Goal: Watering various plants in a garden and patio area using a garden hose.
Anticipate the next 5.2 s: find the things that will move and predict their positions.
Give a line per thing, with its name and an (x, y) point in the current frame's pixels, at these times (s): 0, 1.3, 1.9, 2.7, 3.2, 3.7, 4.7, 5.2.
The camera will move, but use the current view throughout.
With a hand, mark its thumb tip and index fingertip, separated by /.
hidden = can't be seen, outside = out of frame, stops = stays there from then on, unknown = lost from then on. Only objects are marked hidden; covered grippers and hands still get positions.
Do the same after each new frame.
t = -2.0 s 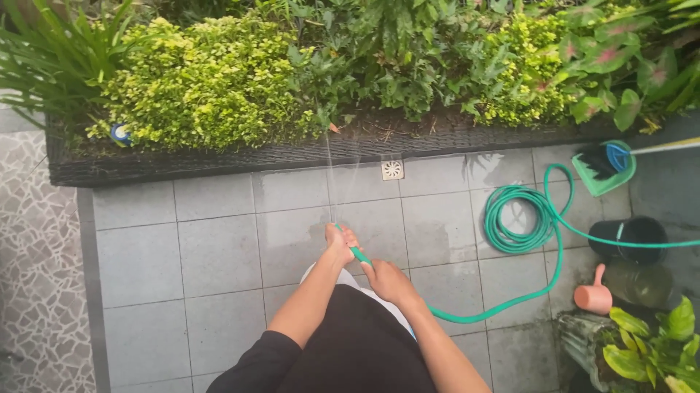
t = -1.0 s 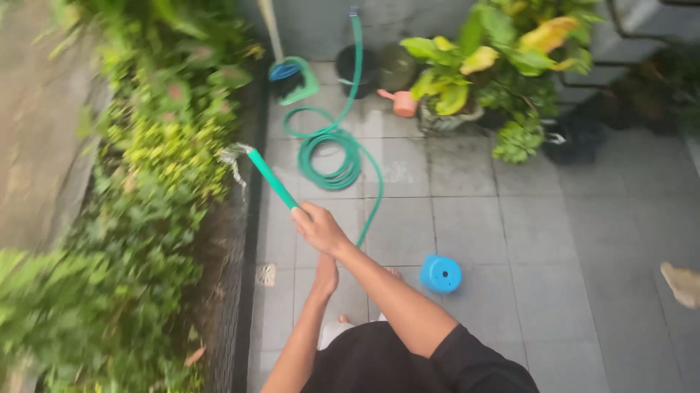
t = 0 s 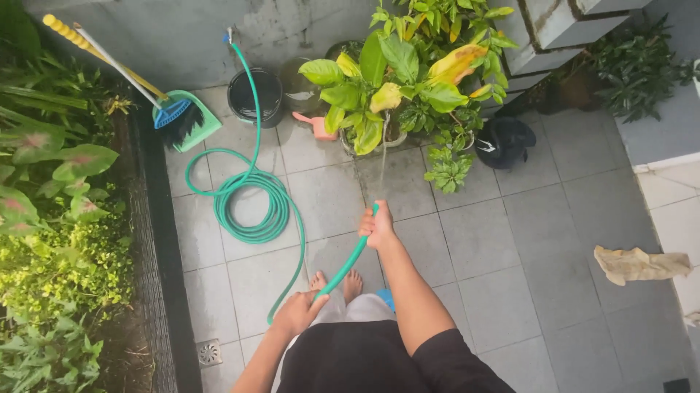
green garden hose: (350, 263) (462, 251) (471, 243) (473, 247) (473, 248) (469, 248) (478, 242) (481, 239)
left hand: (328, 297)/(319, 311) (469, 283)/(455, 308) (481, 281)/(469, 300) (487, 287)/(474, 311) (488, 286)/(476, 308) (483, 288)/(471, 311) (492, 277)/(483, 303) (493, 274)/(485, 299)
right hand: (375, 202)/(373, 215) (443, 194)/(453, 203) (449, 189)/(458, 198) (447, 197)/(458, 204) (446, 197)/(456, 203) (442, 198)/(452, 204) (451, 191)/(460, 197) (457, 188)/(466, 195)

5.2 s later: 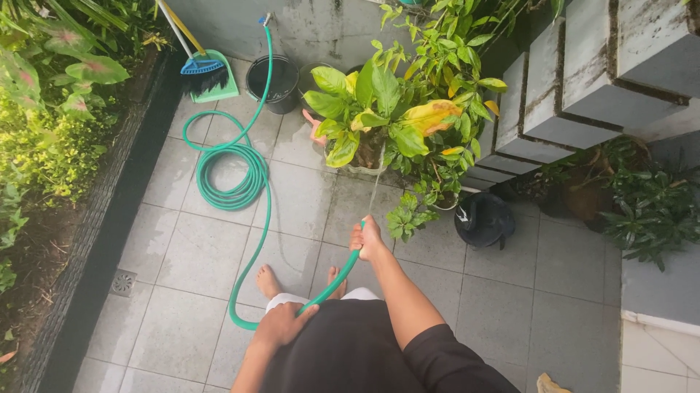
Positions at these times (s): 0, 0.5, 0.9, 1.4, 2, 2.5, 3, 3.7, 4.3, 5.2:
green garden hose: (343, 273) (341, 274) (338, 272) (336, 272) (334, 270) (324, 271) (308, 277) (246, 280) (216, 281) (214, 281)
left hand: (317, 305)/(302, 327) (315, 304)/(304, 325) (311, 302)/(302, 322) (309, 302)/(298, 322) (307, 301)/(296, 322) (298, 306)/(288, 325) (282, 315)/(274, 332) (209, 316)/(199, 338) (170, 315)/(158, 336) (172, 316)/(154, 336)
right hand: (361, 221)/(362, 230) (361, 220)/(362, 229) (358, 217)/(357, 227) (356, 217)/(355, 226) (352, 214)/(351, 224) (339, 213)/(340, 224) (320, 216)/(320, 227) (277, 221)/(272, 232) (260, 224)/(249, 236) (259, 226)/(248, 239)

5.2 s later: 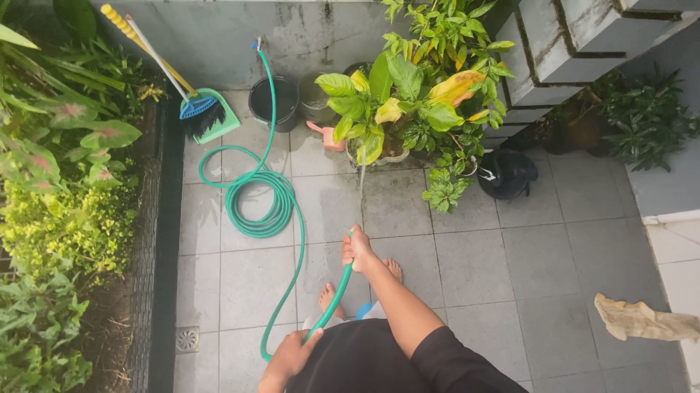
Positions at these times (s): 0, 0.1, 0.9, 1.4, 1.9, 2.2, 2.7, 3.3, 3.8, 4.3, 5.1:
green garden hose: (341, 288) (342, 287) (364, 292) (407, 281) (413, 254) (460, 259) (436, 254) (436, 250) (437, 264) (434, 273) (406, 278)
small blue plastic stool: (363, 311) (363, 311) (363, 311) (363, 311) (363, 311) (383, 263) (380, 334) hidden hidden hidden hidden
left hand: (324, 329)/(312, 353) (324, 329)/(315, 351) (342, 326)/(334, 340) (386, 315)/(379, 322) (379, 370)/(379, 362) (386, 274)/(386, 258) (385, 347)/(385, 330) (423, 300)/(422, 293) (401, 311)/(396, 295) (380, 305)/(378, 304) (349, 302)/(346, 293)
right hand: (353, 229)/(352, 242) (356, 228)/(353, 242) (383, 232)/(382, 246) (424, 224)/(425, 238) (443, 193)/(435, 203) (417, 241)/(421, 240) (439, 196)/(443, 200) (443, 200)/(442, 205) (450, 218)/(449, 223) (442, 235)/(440, 241) (427, 251)/(423, 258)

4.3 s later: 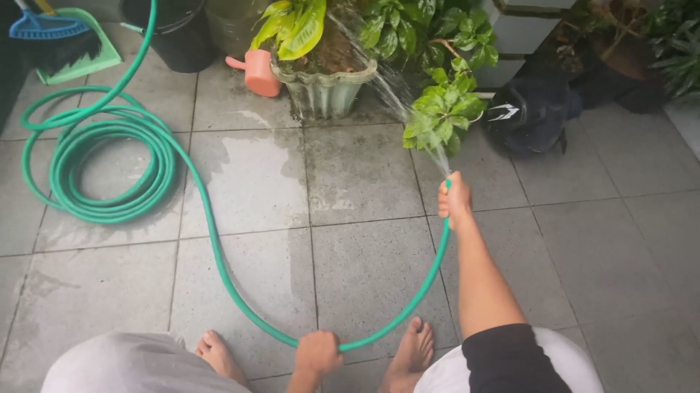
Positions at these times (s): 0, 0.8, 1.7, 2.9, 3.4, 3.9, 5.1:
green garden hose: (435, 269) (381, 287) (366, 283) (360, 275) stops
left hand: (330, 350)/(327, 347) (266, 347)/(264, 328) (340, 313)/(315, 334) (355, 290)/(335, 315) stops
right hand: (445, 184)/(444, 196) (417, 225)/(411, 238) (397, 218)/(392, 232) (387, 217)/(381, 231) stops

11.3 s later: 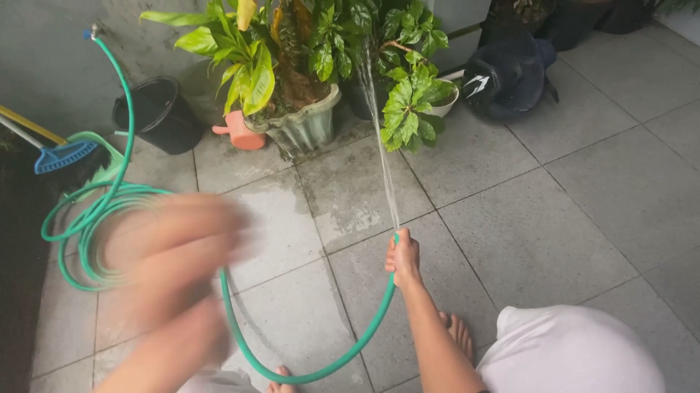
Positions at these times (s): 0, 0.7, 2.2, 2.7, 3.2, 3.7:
green garden hose: (381, 313) (378, 288) (379, 288) (385, 285) (400, 280) (401, 280)
left hand: (294, 339)/(262, 297) (379, 319)/(373, 290) (367, 323)/(373, 289) (371, 324)/(379, 280) (389, 304)/(395, 274) (389, 306)/(396, 273)
right hand: (397, 236)/(396, 251) (384, 230)/(384, 244) (388, 230)/(386, 244) (400, 229)/(396, 242) (423, 228)/(420, 238) (425, 229)/(422, 240)

